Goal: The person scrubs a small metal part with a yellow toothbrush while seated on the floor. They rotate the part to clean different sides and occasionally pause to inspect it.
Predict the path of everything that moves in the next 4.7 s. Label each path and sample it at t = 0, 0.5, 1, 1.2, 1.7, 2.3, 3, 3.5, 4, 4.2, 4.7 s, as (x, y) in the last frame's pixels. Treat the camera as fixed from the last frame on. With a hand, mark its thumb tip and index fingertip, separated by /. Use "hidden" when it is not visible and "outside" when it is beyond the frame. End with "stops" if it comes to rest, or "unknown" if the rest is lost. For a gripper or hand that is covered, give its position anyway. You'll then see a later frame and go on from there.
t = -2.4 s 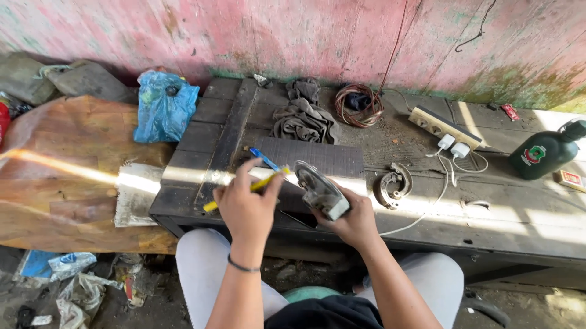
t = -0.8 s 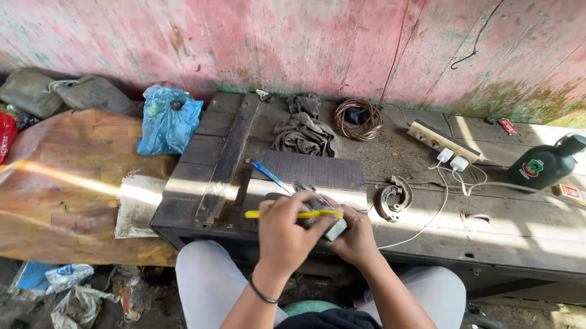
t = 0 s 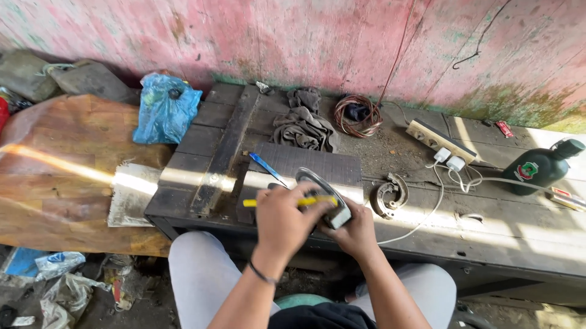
yellow toothbrush: (290, 201) (248, 192) (275, 201) (262, 189) (258, 193) (276, 198) (284, 205) (235, 186) (283, 203) (242, 187) (269, 196)
round gray metal brake plate: (325, 196) (323, 198) (322, 201) (318, 201) (324, 195) (324, 204) (321, 208) (319, 203) (324, 201) (322, 192) (321, 200)
left hand: (333, 208)/(318, 189) (287, 182)/(265, 168) (319, 201)/(298, 176) (301, 186)/(285, 170) (296, 190)/(275, 168) (313, 197)/(295, 183) (325, 209)/(305, 184) (271, 174)/(251, 165) (327, 206)/(308, 178) (279, 181)/(258, 161) (312, 198)/(287, 172)
right hand: (316, 227)/(328, 201) (313, 221)/(325, 200) (311, 225)/(321, 203) (308, 223)/(319, 200) (313, 219)/(327, 205) (317, 227)/(328, 205) (313, 231)/(322, 195) (313, 227)/(323, 193) (314, 227)/(327, 210) (311, 216)/(329, 207) (309, 223)/(323, 208)

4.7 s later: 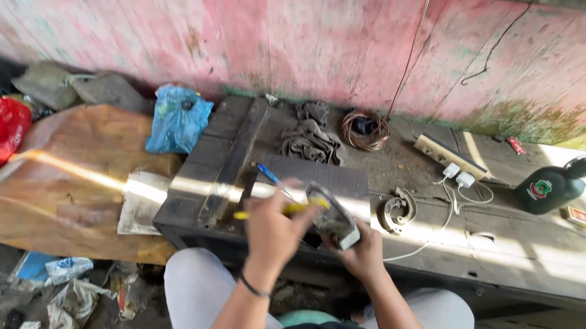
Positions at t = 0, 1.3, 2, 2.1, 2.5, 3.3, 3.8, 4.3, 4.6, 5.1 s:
yellow toothbrush: (282, 209) (319, 195) (326, 200) (319, 196) (291, 185) (274, 181) (305, 212) (293, 209) (304, 212) (259, 186)
round gray metal brake plate: (332, 216) (348, 212) (348, 205) (343, 205) (349, 204) (333, 214) (344, 211) (336, 217) (338, 212) (340, 208)
left hand: (325, 213)/(300, 186) (354, 206)/(345, 185) (365, 212)/(350, 184) (359, 205)/(344, 190) (317, 190)/(305, 178) (314, 178)/(293, 171) (345, 225)/(330, 189) (338, 218)/(322, 200) (345, 223)/(330, 197) (294, 181)/(271, 173)
right hand: (321, 238)/(334, 224) (337, 234)/(346, 215) (346, 231)/(352, 216) (334, 231)/(348, 224) (334, 223)/(352, 219) (321, 232)/(334, 205) (333, 235)/(345, 225) (329, 241)/(337, 220) (336, 242)/(345, 217) (334, 229)/(346, 213)

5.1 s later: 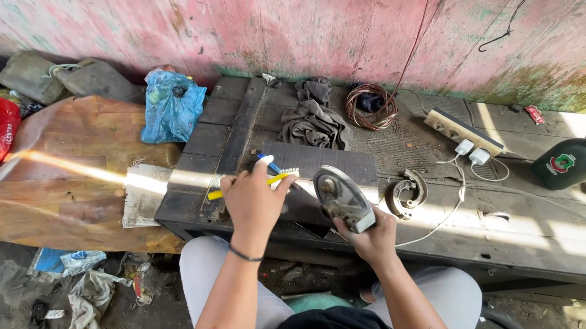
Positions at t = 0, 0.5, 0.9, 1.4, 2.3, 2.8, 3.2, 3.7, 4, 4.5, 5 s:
yellow toothbrush: (254, 185) (315, 211) (312, 213) (265, 185) (311, 214) (263, 185) (258, 181) (324, 222) (314, 217) (244, 177) (304, 212)
round gray metal brake plate: (343, 198) (339, 206) (343, 195) (341, 203) (342, 203) (342, 201) (340, 199) (339, 205) (339, 206) (338, 199) (338, 211)
left hand: (291, 176)/(265, 169) (360, 225)/(342, 189) (358, 224)/(342, 195) (301, 182)/(286, 165) (359, 229)/(343, 192) (296, 188)/(282, 176) (301, 171)/(275, 159) (364, 241)/(354, 207) (358, 233)/(349, 196) (276, 173)/(261, 164) (349, 226)/(331, 186)
right hand: (338, 222)/(349, 204) (336, 237)/(345, 206) (346, 226)/(350, 209) (335, 229)/(344, 203) (340, 235)/(347, 211) (331, 221)/(351, 219) (328, 221)/(350, 217) (340, 237)/(349, 232) (337, 234)/(348, 223) (324, 222)/(340, 218) (325, 234)/(344, 227)

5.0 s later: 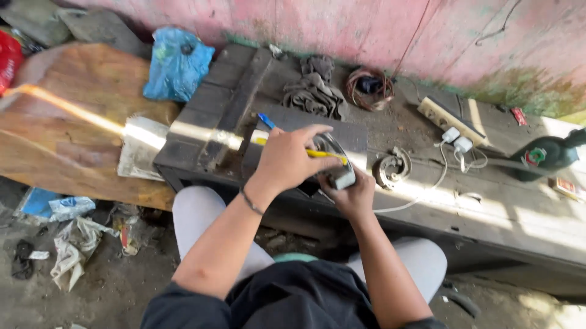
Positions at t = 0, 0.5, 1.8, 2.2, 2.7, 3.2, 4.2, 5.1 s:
yellow toothbrush: (302, 151) (254, 118) (252, 120) (282, 129) (291, 133) (274, 119) (271, 112) (289, 126)
round gray metal brake plate: (331, 160) (331, 147) (333, 150) (330, 158) (341, 153) stops
left hand: (342, 166)/(330, 131) (296, 122)/(275, 105) (294, 123)/(270, 110) (319, 138)/(299, 113) (331, 142)/(315, 121) (307, 121)/(293, 110) (304, 116)/(291, 99) (321, 136)/(306, 120)
right hand: (316, 179)/(335, 176) (319, 166)/(337, 171) (317, 167)/(337, 172) (315, 178)/(336, 177) (326, 169)/(342, 170) stops

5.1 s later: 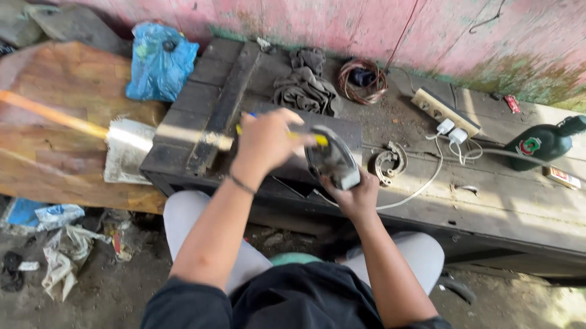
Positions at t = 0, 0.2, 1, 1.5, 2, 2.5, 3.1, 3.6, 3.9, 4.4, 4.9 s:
yellow toothbrush: (282, 134) (265, 122) (307, 158) (275, 155) (308, 176) (292, 172) (330, 178) (281, 149) (281, 153) (284, 163) (314, 173)
round gray metal brake plate: (332, 158) (331, 162) (331, 168) (329, 163) (325, 167) (332, 161) (326, 162) (322, 164) (319, 168) (324, 163) (327, 155)
left hand: (314, 143)/(299, 127) (300, 126)/(285, 112) (337, 175)/(329, 138) (304, 162)/(288, 132) (333, 193)/(327, 149) (286, 175)/(291, 171) (326, 182)/(328, 181) (275, 154)/(280, 157) (277, 155)/(280, 154) (279, 168)/(281, 163) (308, 175)/(312, 166)
right hand: (321, 179)/(339, 176) (316, 181)/(336, 178) (317, 188)/(336, 183) (315, 182)/(335, 181) (323, 184)/(332, 189) (322, 179)/(339, 177) (322, 188)/(336, 183) (308, 183)/(327, 177) (306, 189)/(324, 172) (312, 181)/(327, 174) (316, 174)/(332, 172)

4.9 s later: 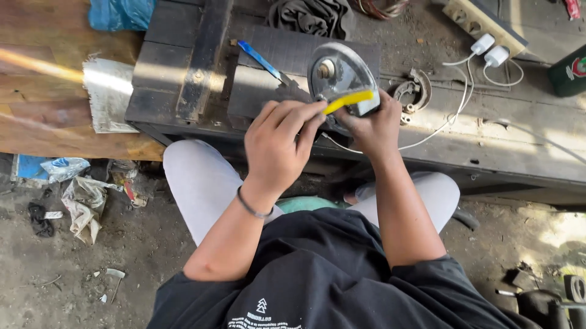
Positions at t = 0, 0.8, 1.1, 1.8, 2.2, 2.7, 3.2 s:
yellow toothbrush: (328, 110) (269, 81) (279, 63) (291, 72) (271, 65) (341, 106) (272, 78)
round gray metal brake plate: (343, 80) (333, 93) (327, 89) (339, 85) (340, 86) (341, 86) (328, 106)
left hand: (320, 113)/(326, 101) (266, 88)/(263, 83) (273, 75)/(272, 65) (287, 83)/(286, 79) (266, 73)/(268, 69) (332, 113)/(342, 104) (267, 90)/(267, 81)
right hand: (329, 106)/(350, 103) (318, 115)/(335, 103) (318, 119)/(333, 86) (324, 111)/(344, 105) (327, 111)/(347, 107) (329, 115)/(351, 111) (320, 133)/(337, 106)

